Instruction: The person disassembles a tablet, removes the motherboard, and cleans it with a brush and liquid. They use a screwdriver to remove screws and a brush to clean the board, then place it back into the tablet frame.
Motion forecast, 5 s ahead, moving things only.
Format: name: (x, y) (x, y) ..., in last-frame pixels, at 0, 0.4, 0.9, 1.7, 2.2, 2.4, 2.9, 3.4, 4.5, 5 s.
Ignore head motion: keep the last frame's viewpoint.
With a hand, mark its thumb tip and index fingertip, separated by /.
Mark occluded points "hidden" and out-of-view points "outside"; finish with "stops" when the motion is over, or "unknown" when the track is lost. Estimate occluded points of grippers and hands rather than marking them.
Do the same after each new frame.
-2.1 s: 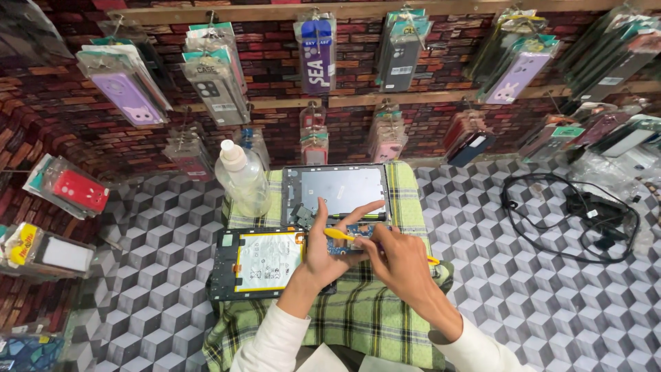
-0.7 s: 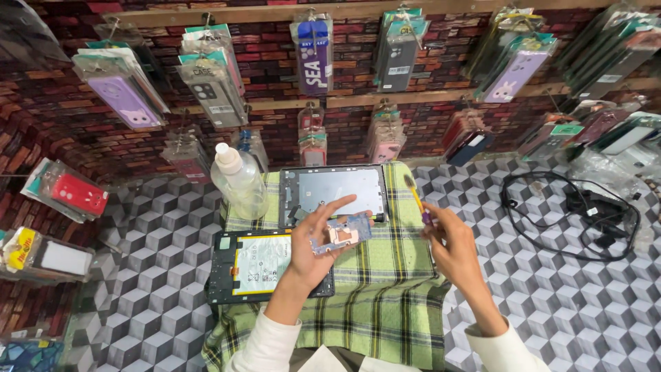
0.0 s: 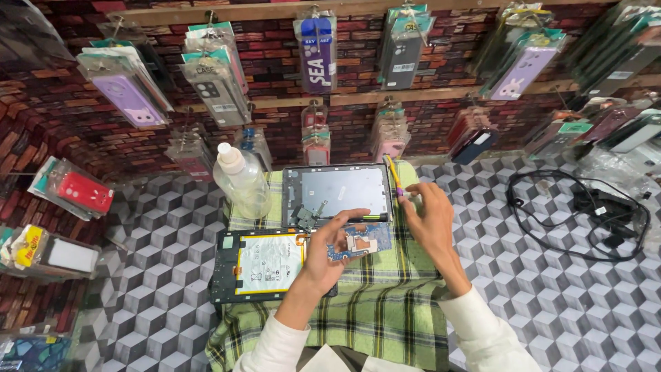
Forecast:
blue tablet motherboard: (359, 242) (361, 243) (371, 238) (385, 248) (373, 250) (373, 249) (370, 250) (371, 251) (377, 249) (377, 249)
black and green screwdriver: (359, 218) (359, 218) (359, 218) (359, 218) (359, 218) (359, 218) (359, 218) (359, 218) (366, 217) (435, 237)
left hand: (342, 217)/(366, 212) (345, 220)/(367, 216) (340, 219)/(367, 219) (364, 254)/(369, 239) (360, 253)/(359, 225) (357, 258)/(353, 227) (353, 264)/(353, 242) (355, 267)/(353, 249) (385, 299)/(377, 263) (387, 294)/(377, 258)
right hand: (403, 199)/(409, 192) (382, 260)/(383, 225) (391, 257)/(396, 226) (413, 250)/(405, 240) (394, 253)/(396, 237) (394, 253)/(396, 238) (391, 250)/(390, 236) (390, 251)/(389, 236) (391, 223)/(390, 211) (462, 233)/(479, 218)

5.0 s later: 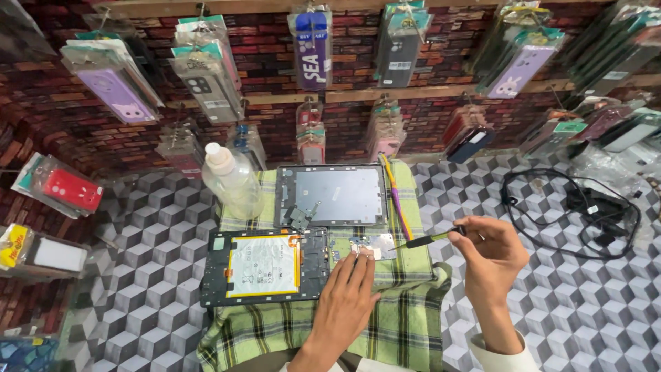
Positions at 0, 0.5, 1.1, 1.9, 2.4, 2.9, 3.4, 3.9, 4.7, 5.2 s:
black and green screwdriver: (427, 240) (421, 246) (406, 253) (402, 231) (410, 230) (403, 232) (407, 233) stops
left hand: (378, 296)/(368, 259) (384, 291)/(373, 255) (372, 277)/(378, 262) (372, 288)/(365, 269) (362, 278)/(357, 261) (359, 252)/(354, 242) (319, 235)/(318, 231) (298, 206)/(298, 201) (312, 225)/(315, 213) (360, 290)/(358, 264)
right hand: (453, 235)/(470, 220) (440, 244)/(453, 234) (407, 261)/(428, 230) (397, 235)/(420, 212) (404, 233)/(428, 210) (395, 235)/(420, 210) (400, 234)/(427, 212) (399, 236)/(424, 214) (404, 235)/(426, 214) (416, 231)/(432, 212)

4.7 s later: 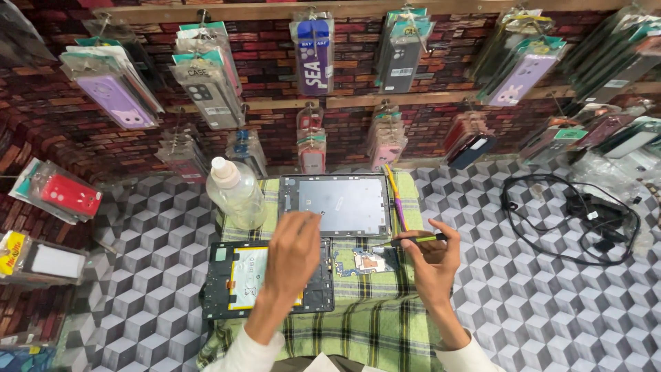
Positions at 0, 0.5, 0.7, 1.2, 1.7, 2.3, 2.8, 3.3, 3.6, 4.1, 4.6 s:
black and green screwdriver: (411, 241) (415, 239) (417, 240) (416, 243) (412, 244) (410, 246) (415, 242) (421, 242) (427, 243) (420, 244) (420, 247)
left hand: (316, 230)/(319, 218) (363, 295)/(361, 270) (372, 306)/(366, 277) (373, 313)/(367, 279) (353, 311)/(368, 277) (354, 311)/(370, 279) (354, 310)/(371, 279) (353, 311)/(371, 278) (354, 309)/(372, 278) stops
right hand: (407, 240)/(430, 219) (419, 237)/(435, 217) (419, 239)/(440, 219) (419, 239)/(440, 226) (414, 242)/(434, 229) (398, 249)/(431, 231) (402, 247)/(440, 224) (410, 243)/(449, 219) (414, 247)/(452, 222) (409, 248)/(446, 223) (407, 250)/(444, 227)

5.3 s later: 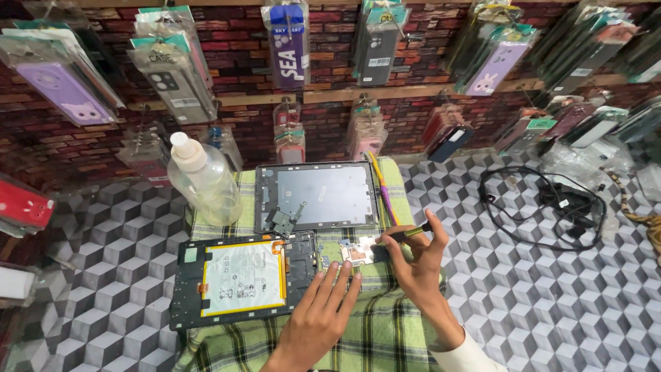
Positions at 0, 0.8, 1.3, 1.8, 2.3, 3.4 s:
black and green screwdriver: (401, 235) (408, 236) (406, 238) (406, 238) (409, 237) (413, 245)
right hand: (388, 242)/(425, 213) (394, 241)/(430, 217) (394, 243)/(426, 220) (392, 242)/(426, 220) (395, 240)/(434, 214) (394, 237)/(397, 245)

